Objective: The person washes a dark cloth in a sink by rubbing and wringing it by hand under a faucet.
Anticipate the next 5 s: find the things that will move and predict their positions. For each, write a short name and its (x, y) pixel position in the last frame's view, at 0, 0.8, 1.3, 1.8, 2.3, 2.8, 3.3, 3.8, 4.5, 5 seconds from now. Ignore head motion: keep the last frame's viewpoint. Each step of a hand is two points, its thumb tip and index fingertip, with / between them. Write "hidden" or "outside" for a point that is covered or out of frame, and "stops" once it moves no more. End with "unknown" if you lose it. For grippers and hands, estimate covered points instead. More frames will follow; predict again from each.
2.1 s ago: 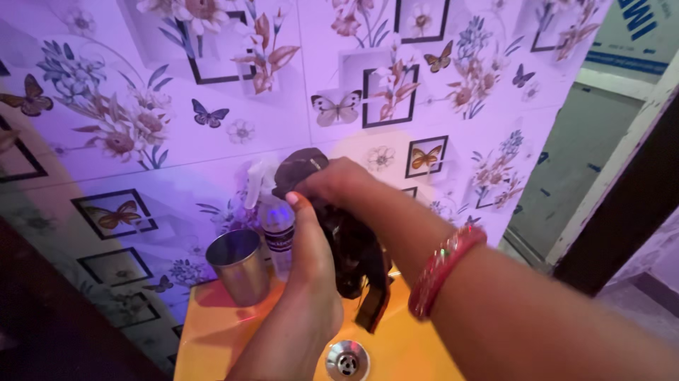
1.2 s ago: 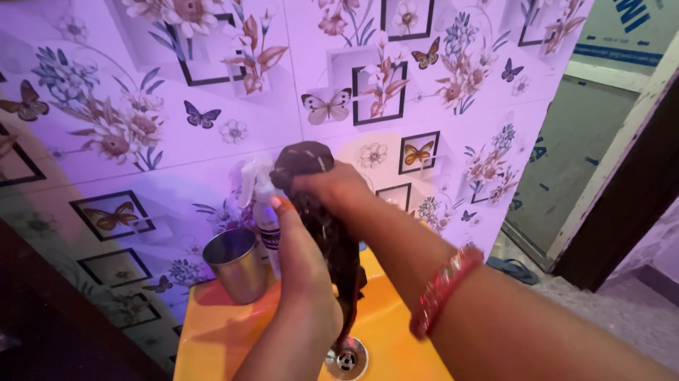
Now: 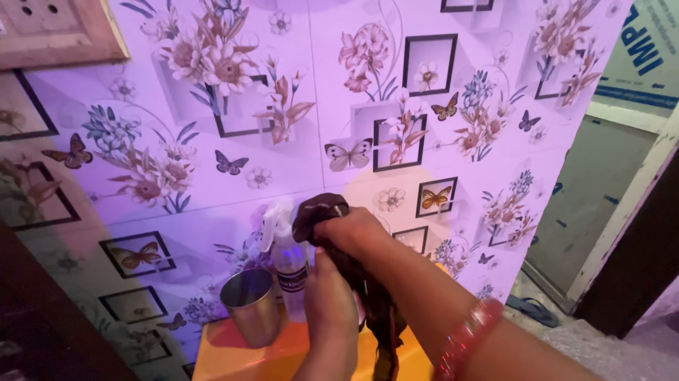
dark brown cloth: (355, 270) (406, 282) (400, 312) (407, 300) (408, 299) (401, 272) (404, 304) (397, 292) (368, 268) (423, 350)
left hand: (318, 252)/(349, 271) (357, 235)/(350, 251) (355, 239)/(362, 254) (359, 236)/(366, 254) (359, 241)/(365, 258) (358, 241)/(364, 257) (360, 241)/(365, 259) (347, 233)/(342, 251) (336, 237)/(344, 253) (323, 323)/(329, 341)
right hand: (317, 231)/(327, 232) (394, 293)/(403, 252) (356, 283)/(361, 247) (369, 337)/(368, 303) (373, 339)/(373, 310) (378, 294)/(379, 272) (358, 273)/(359, 256) (388, 290)/(379, 245) (354, 238)/(358, 213) (407, 323)/(417, 293)

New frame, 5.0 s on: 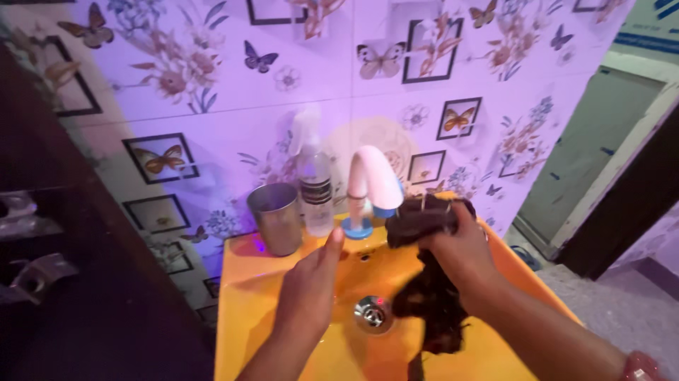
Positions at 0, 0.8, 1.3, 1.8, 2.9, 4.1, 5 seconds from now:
dark brown cloth: (430, 265) (308, 347) (484, 302) outside (433, 309) (466, 320) (487, 313)
left hand: (337, 236)/(338, 258) (274, 306)/(273, 296) (278, 311)/(274, 314) (278, 303)/(275, 304) (282, 301)/(274, 299) (273, 363)/(261, 344) (295, 338)/(283, 310)
right hand: (417, 239)/(426, 215) outside/(270, 374) (457, 376)/(443, 329) outside/(260, 376) (449, 359)/(447, 309) (466, 373)/(453, 310) (491, 371)/(480, 347)

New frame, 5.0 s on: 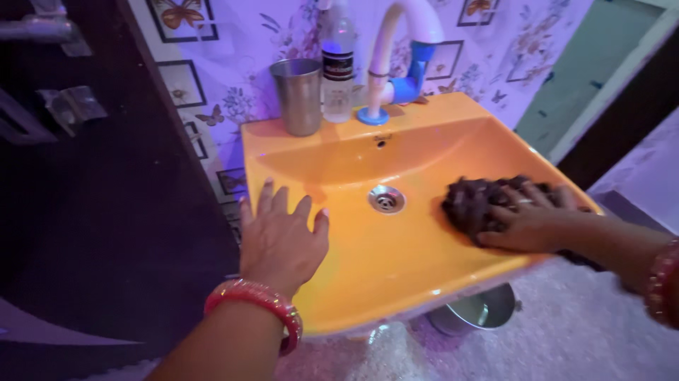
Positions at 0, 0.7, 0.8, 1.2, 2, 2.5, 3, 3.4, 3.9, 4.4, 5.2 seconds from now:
dark brown cloth: (493, 210) (349, 225) (337, 226) (342, 253) (353, 256) (482, 192) (335, 269) (473, 203) (359, 265) (506, 223) (421, 249)
left hand: (323, 214)/(307, 196) (297, 190)/(276, 171) (294, 188)/(275, 175) (299, 200)/(285, 181) (321, 199)/(316, 192) (313, 213)/(302, 206) (310, 217)/(300, 213) (302, 217)/(298, 209) (306, 208)/(301, 201) (309, 215)/(307, 204) (303, 213)/(294, 202)
right hand: (494, 256)/(482, 242) (321, 224)/(351, 208) (299, 228)/(337, 206) (328, 285)/(328, 235) (289, 268)/(312, 224) (468, 227)/(477, 188) (311, 310)/(310, 258) (457, 240)/(464, 204) (302, 289)/(326, 270) (512, 222)/(522, 219) (426, 247)/(438, 238)

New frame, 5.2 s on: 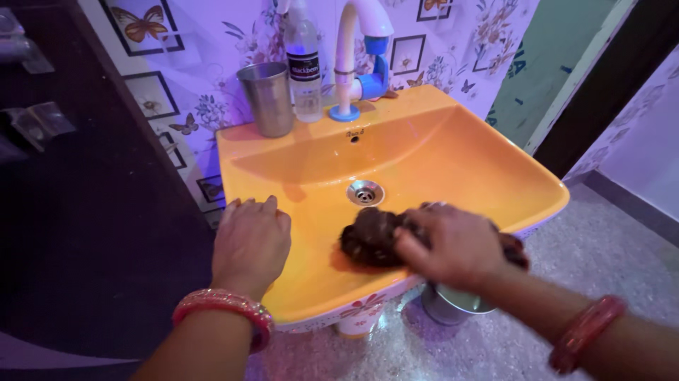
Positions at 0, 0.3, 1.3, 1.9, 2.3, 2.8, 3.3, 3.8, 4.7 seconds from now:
dark brown cloth: (398, 239) (415, 188) (313, 252) (353, 222) (355, 255) (330, 223) (281, 224) (295, 228) (479, 171)
left hand: (280, 215)/(272, 206) (286, 224)/(278, 201) (273, 192)/(258, 176) (271, 188)/(257, 171) (268, 193)/(257, 170) (269, 184)/(250, 161) (272, 169)/(248, 149) (274, 181)/(261, 167) (453, 197)/(427, 147)
right hand: (401, 236)/(414, 227) (416, 141)/(432, 157) (270, 270)/(272, 219) (317, 235)/(330, 187) (347, 289)/(329, 241) (296, 232)/(309, 205) (251, 227)/(254, 197) (262, 224)/(263, 186) (472, 204)/(447, 178)

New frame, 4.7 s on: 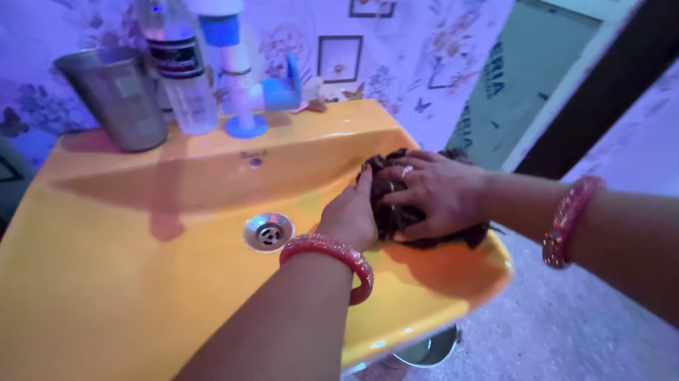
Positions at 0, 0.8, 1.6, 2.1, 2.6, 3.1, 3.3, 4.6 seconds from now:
dark brown cloth: (419, 201) (164, 349) (414, 207) (416, 213) (422, 261) (344, 229) (350, 231) (296, 236)
left hand: (390, 229)/(366, 165) outside/(96, 320) (484, 284)/(415, 242) (391, 256)/(385, 212) (361, 288)/(358, 274) (294, 258)/(296, 203) (306, 259)/(302, 210) (267, 267)/(265, 234)
right hand: (406, 241)/(385, 205) (43, 380)/(127, 329) (401, 222)/(387, 206) (403, 218)/(396, 200) (378, 268)/(375, 241) (314, 225)/(317, 201) (319, 230)/(324, 202) (281, 255)/(286, 211)

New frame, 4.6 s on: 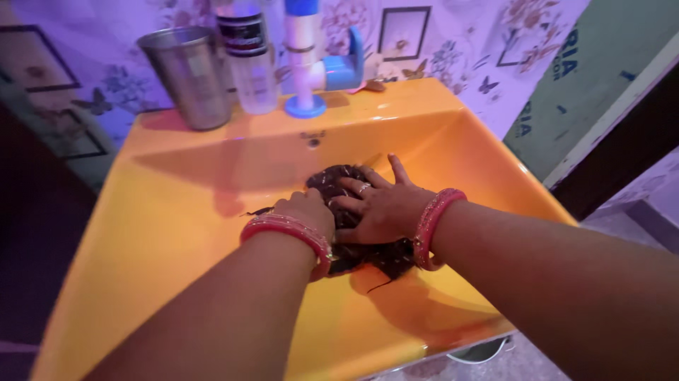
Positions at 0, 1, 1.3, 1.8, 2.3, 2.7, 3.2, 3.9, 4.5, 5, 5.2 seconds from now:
dark brown cloth: (345, 222) (259, 292) (308, 322) (506, 252) (253, 329) (203, 323) (222, 223) (233, 245) (244, 239) (227, 230) (255, 247)
left hand: (315, 252)/(312, 219) (213, 285)/(217, 277) (271, 331)/(279, 328) (502, 331)/(462, 269) outside/(228, 294) (201, 265)/(183, 229) (193, 185)/(143, 178) (197, 207)/(148, 173) (213, 215)/(191, 164) (192, 204)/(190, 161) (225, 245)/(211, 195)
right hand: (332, 241)/(335, 197) (170, 352)/(247, 263) (285, 368)/(303, 301) (526, 319)/(471, 245) outside/(231, 307) (95, 366)/(156, 368) (206, 241)/(225, 240) (204, 269)/(234, 283) (209, 257)/(233, 230) (207, 244)/(226, 214) (222, 285)/(238, 221)

